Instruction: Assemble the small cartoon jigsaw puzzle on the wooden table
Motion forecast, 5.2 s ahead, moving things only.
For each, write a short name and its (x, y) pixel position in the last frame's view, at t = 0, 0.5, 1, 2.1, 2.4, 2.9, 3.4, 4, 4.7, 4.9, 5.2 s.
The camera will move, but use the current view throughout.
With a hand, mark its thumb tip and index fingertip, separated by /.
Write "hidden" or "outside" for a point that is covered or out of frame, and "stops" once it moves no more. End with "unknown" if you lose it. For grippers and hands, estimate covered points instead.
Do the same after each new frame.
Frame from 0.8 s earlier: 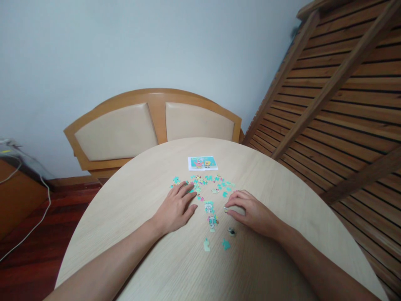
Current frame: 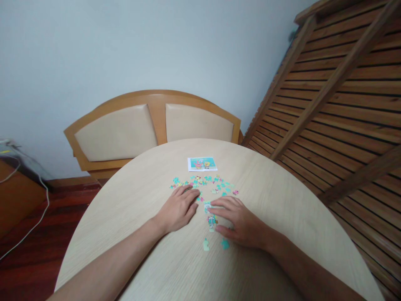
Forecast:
left hand: (196, 205)/(202, 195) (192, 202)/(201, 197) (198, 213)/(210, 195) (207, 229)/(215, 218) (207, 226)/(214, 217) (205, 224)/(212, 213) (203, 226)/(211, 214) (201, 223)/(212, 212) (208, 215)/(212, 209) (209, 208)/(208, 210) (209, 207)/(206, 210)
right hand: (216, 228)/(208, 213) (215, 237)/(206, 218) (214, 221)/(209, 202) (226, 207)/(216, 196) (224, 204)/(217, 198) (220, 208)/(219, 203) (222, 210)/(221, 209) (220, 212)/(217, 208) (216, 210)/(218, 213) (213, 207)/(215, 210) (209, 209)/(208, 205)

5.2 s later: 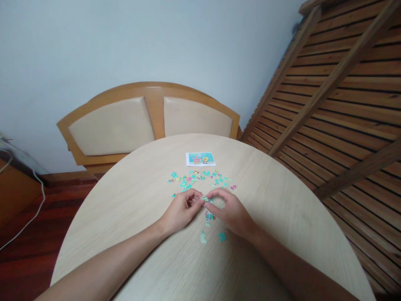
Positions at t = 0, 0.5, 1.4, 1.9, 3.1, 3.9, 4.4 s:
left hand: (207, 201)/(204, 204) (204, 199)/(203, 202) (200, 204)/(202, 200) (199, 205)/(199, 203) (202, 206)/(204, 209) (202, 213)/(208, 211) (200, 214)/(209, 210)
right hand: (207, 203)/(206, 199) (210, 202)/(205, 199) (210, 206)/(206, 200) (209, 206)/(207, 200) (209, 206)/(206, 203) (213, 205)/(208, 205) (215, 220)/(214, 211)

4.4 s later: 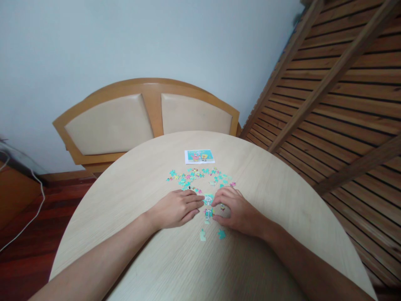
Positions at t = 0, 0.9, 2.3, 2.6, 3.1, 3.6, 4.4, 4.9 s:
pink and white puzzle piece: hidden hidden hidden hidden hidden (212, 180) (218, 196) (221, 197)
left hand: (199, 212)/(208, 207) (200, 215)/(207, 206) (203, 229)/(209, 225) (203, 237)/(206, 233) (202, 221)/(206, 220) (199, 216)/(204, 215) (199, 214)/(207, 209) (195, 209)/(201, 207)
right hand: (214, 217)/(213, 209) (214, 213)/(215, 208) (219, 213)/(218, 206) (222, 196)/(219, 185) (215, 191)/(211, 184) (215, 186)/(208, 181) (219, 199)/(216, 198) (222, 200)/(221, 197)

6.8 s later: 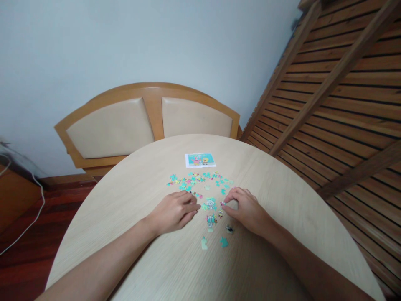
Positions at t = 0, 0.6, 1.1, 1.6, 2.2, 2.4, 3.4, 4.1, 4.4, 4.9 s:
pink and white puzzle piece: (222, 203) (222, 204) (222, 204) (221, 200) (207, 206) (202, 204) (196, 204) stops
left hand: (196, 211)/(201, 210) (197, 214)/(203, 210) (198, 213)/(202, 212) (195, 207)/(199, 209) (203, 208)/(207, 206) (199, 205)/(202, 205) (191, 202)/(197, 202) stops
right hand: (224, 205)/(225, 204) (222, 205)/(224, 205) (223, 205)/(224, 205) (224, 201)/(223, 202) (210, 208)/(208, 206) (211, 205)/(209, 205) (213, 210)/(209, 205) (214, 210)/(210, 200) stops

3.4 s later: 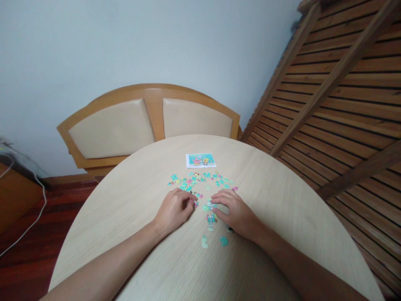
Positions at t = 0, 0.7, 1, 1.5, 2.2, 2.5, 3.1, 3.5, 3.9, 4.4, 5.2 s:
left hand: (192, 202)/(198, 202) (192, 201)/(198, 200) (192, 202)/(198, 201) (192, 202)/(198, 202) (191, 203)/(197, 204) (191, 203)/(197, 204) (190, 203)/(195, 203) (203, 210)/(204, 207) (202, 209)/(203, 209) (203, 209)/(204, 210) (202, 210)/(206, 207)

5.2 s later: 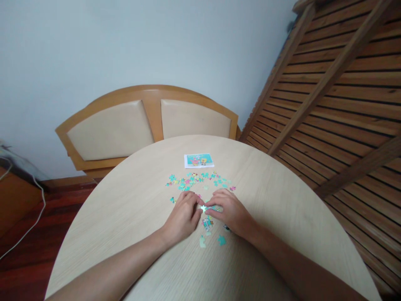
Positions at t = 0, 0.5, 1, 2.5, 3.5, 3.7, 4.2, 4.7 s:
left hand: (200, 209)/(204, 207) (199, 204)/(203, 206) (201, 201)/(203, 201) (203, 205)/(205, 206) (206, 217)/(211, 211) (198, 209)/(207, 201) (192, 209)/(196, 204) (192, 210)/(193, 209)
right hand: (204, 210)/(205, 207) (206, 211)/(206, 206) (208, 200)/(206, 201) (210, 205)/(208, 202) (216, 208)/(210, 208) stops

